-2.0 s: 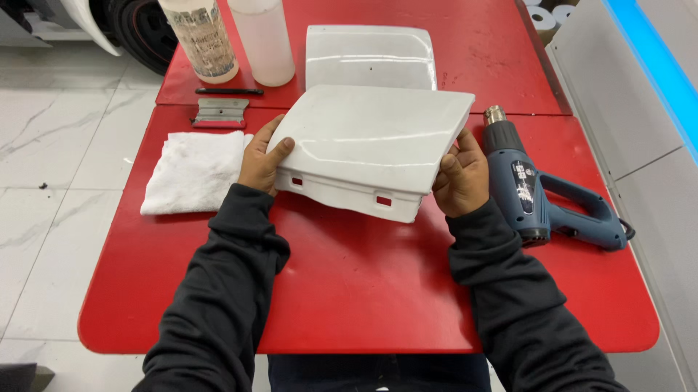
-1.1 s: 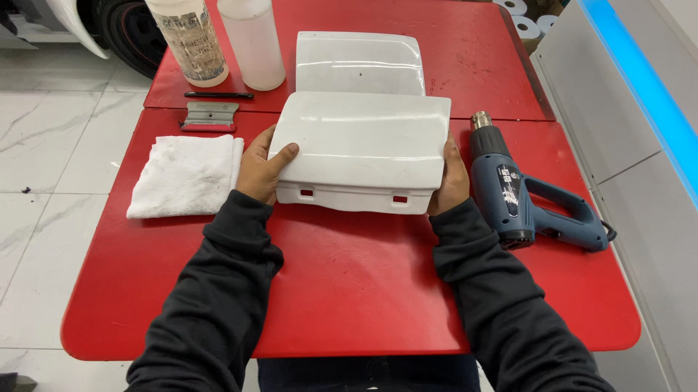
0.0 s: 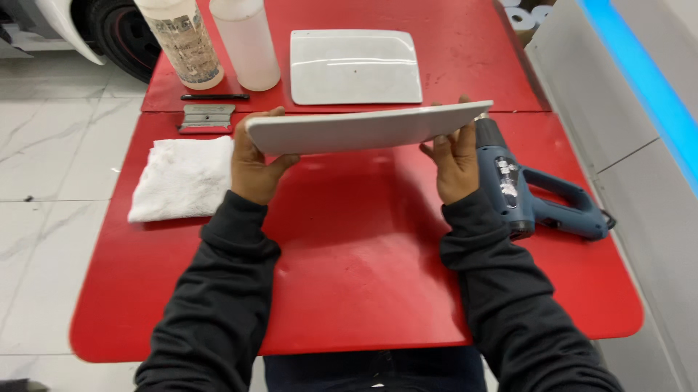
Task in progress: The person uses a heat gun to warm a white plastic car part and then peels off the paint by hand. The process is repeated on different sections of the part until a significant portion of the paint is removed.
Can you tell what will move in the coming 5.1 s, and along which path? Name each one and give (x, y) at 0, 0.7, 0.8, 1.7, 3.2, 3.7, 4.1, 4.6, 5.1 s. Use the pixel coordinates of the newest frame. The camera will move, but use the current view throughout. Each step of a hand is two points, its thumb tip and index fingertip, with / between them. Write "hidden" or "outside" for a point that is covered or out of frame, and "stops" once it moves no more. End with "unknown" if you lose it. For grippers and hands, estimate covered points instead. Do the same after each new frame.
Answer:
white plastic car panel with slotted flange: (362, 130) (365, 134) (364, 133) (340, 117) (334, 152) (337, 151) stops
left hand: (303, 154)/(265, 115) (302, 151)/(268, 129) (300, 151)/(266, 128) (269, 128)/(261, 116) (281, 138)/(266, 124) (284, 141)/(268, 124) (276, 143)/(262, 126) (282, 140)/(268, 125) (322, 152)/(293, 121)
right hand: (442, 137)/(467, 103) (425, 147)/(460, 110) (423, 146)/(460, 110) (432, 140)/(424, 117) (395, 167)/(395, 165) (398, 161)/(401, 159) (406, 153)/(411, 146) (532, 212)/(531, 181) (525, 229)/(522, 196)

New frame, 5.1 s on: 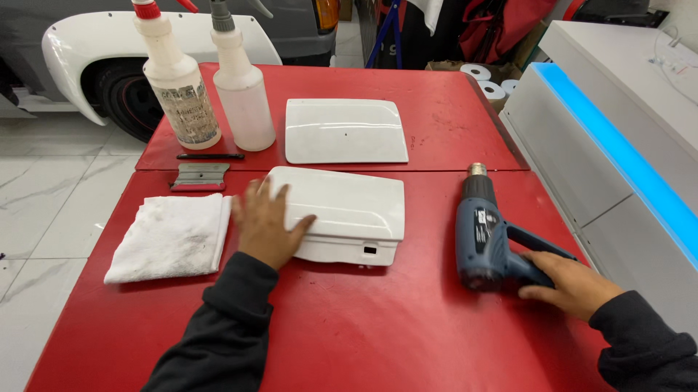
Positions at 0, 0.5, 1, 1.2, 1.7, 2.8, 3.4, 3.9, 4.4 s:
white plastic car panel with slotted flange: (333, 211) (325, 215) (321, 212) (314, 208) (313, 205) (303, 196) stops
blue heat gun: (483, 236) (542, 199) (529, 209) (514, 224) (516, 199) (481, 179) (494, 196) (525, 177) (512, 205)
left hand: (313, 216)/(285, 186) (343, 261)/(328, 207) (331, 265)/(339, 213) (318, 261)/(328, 210) (333, 267)/(330, 208) (329, 248)/(321, 195) stops
right hand: (520, 294)/(513, 258) (582, 237)/(567, 259) (603, 255)/(552, 263) (591, 272)/(542, 276) (590, 243)/(531, 246) (551, 236)/(513, 225) (553, 285)/(533, 262) (572, 237)/(589, 207) (536, 248)/(550, 236)

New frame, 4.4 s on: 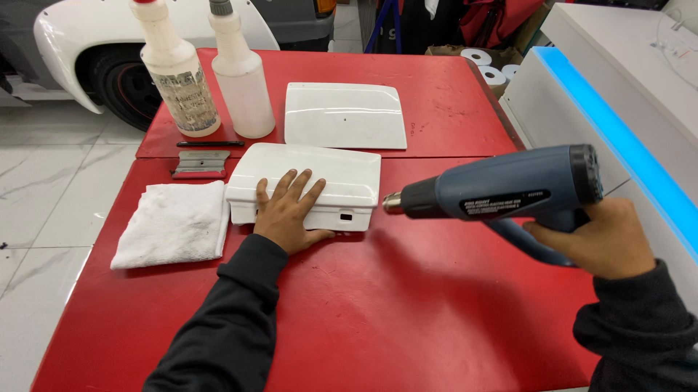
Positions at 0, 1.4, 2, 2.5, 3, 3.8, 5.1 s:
blue heat gun: (513, 188) (503, 204) (513, 152) (511, 198) (523, 161) (514, 192) (489, 211)
right hand: (536, 230)/(549, 218) (521, 247)/(525, 232) (524, 196)/(533, 174) (532, 240)/(538, 223) (536, 209)/(545, 188) (534, 239)/(544, 219) (536, 238)/(587, 223)

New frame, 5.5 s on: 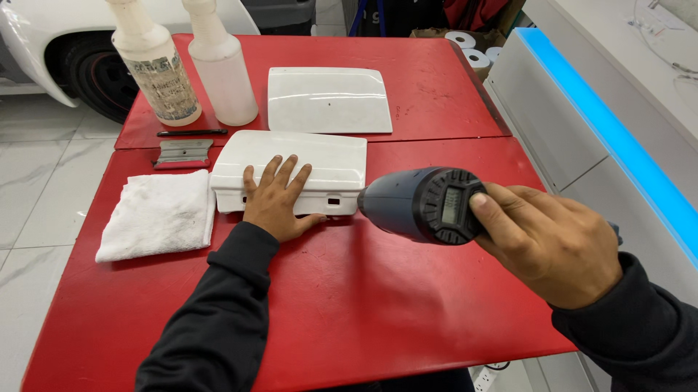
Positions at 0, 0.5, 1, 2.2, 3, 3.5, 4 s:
blue heat gun: (417, 205) (412, 199) (450, 187) (476, 230) (477, 238) (471, 239) (478, 172)
left hand: (324, 217)/(309, 167) (325, 217)/(308, 167) (326, 218)/(309, 168) (326, 220)/(316, 171) (340, 220)/(333, 179) stops
right hand: (476, 216)/(482, 202) (469, 210)/(476, 196) (494, 210)/(533, 186) (501, 268)/(571, 218) (501, 271)/(567, 230) (503, 273)/(566, 228) (503, 213)/(564, 149)

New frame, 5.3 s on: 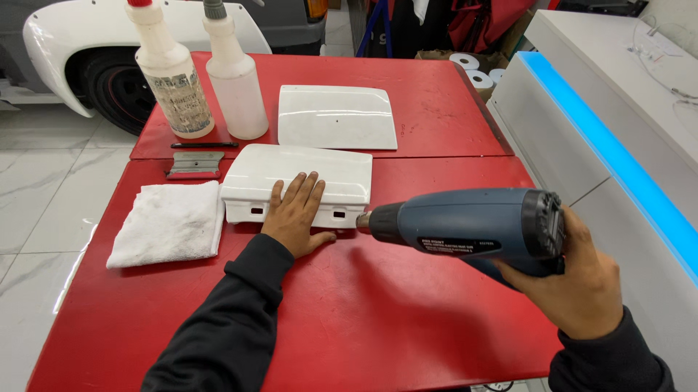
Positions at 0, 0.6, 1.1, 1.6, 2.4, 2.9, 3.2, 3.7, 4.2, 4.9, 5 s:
blue heat gun: (471, 224) (481, 157) (483, 152) (481, 220) (486, 151) (476, 209) (462, 244) (480, 157) (475, 161) (466, 223) (466, 226)
left hand: (334, 238)/(321, 182) (333, 234)/(322, 183) (331, 233)/(321, 183) (331, 232)/(322, 183) (339, 228)/(323, 182) (332, 220)/(318, 181) stops
right hand: (498, 263)/(558, 203) (503, 199)/(554, 136) (500, 193)/(552, 134) (506, 260)/(570, 202) (501, 193)/(556, 136) (502, 251)/(562, 192) (488, 280)/(549, 231) (499, 199)/(554, 139) (492, 202)/(544, 144) (492, 264)/(548, 203) (493, 268)/(550, 208)

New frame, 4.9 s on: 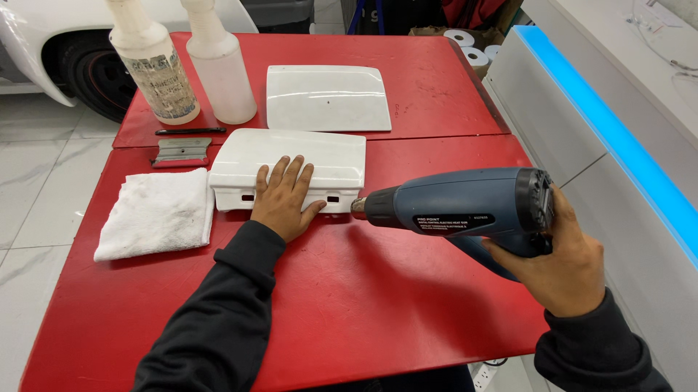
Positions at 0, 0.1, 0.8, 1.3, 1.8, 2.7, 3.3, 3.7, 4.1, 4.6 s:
blue heat gun: (462, 204) (462, 206) (506, 183) (509, 172) (494, 169) (498, 157) (513, 146) (511, 145) (492, 184) (515, 214)
left hand: (323, 202)/(310, 167) (323, 202)/(309, 166) (323, 202)/(310, 167) (332, 218)/(311, 166) (329, 216)/(311, 167) (334, 214)/(312, 168) (343, 219)/(315, 171) stops
right hand: (490, 245)/(547, 180) (491, 249)/(550, 185) (515, 231)/(572, 171) (523, 202)/(528, 195) (512, 190)/(524, 187) (513, 177)/(529, 166) (520, 167)/(540, 171) (528, 180)/(545, 161) (502, 222)/(528, 222) (519, 258)/(547, 262)

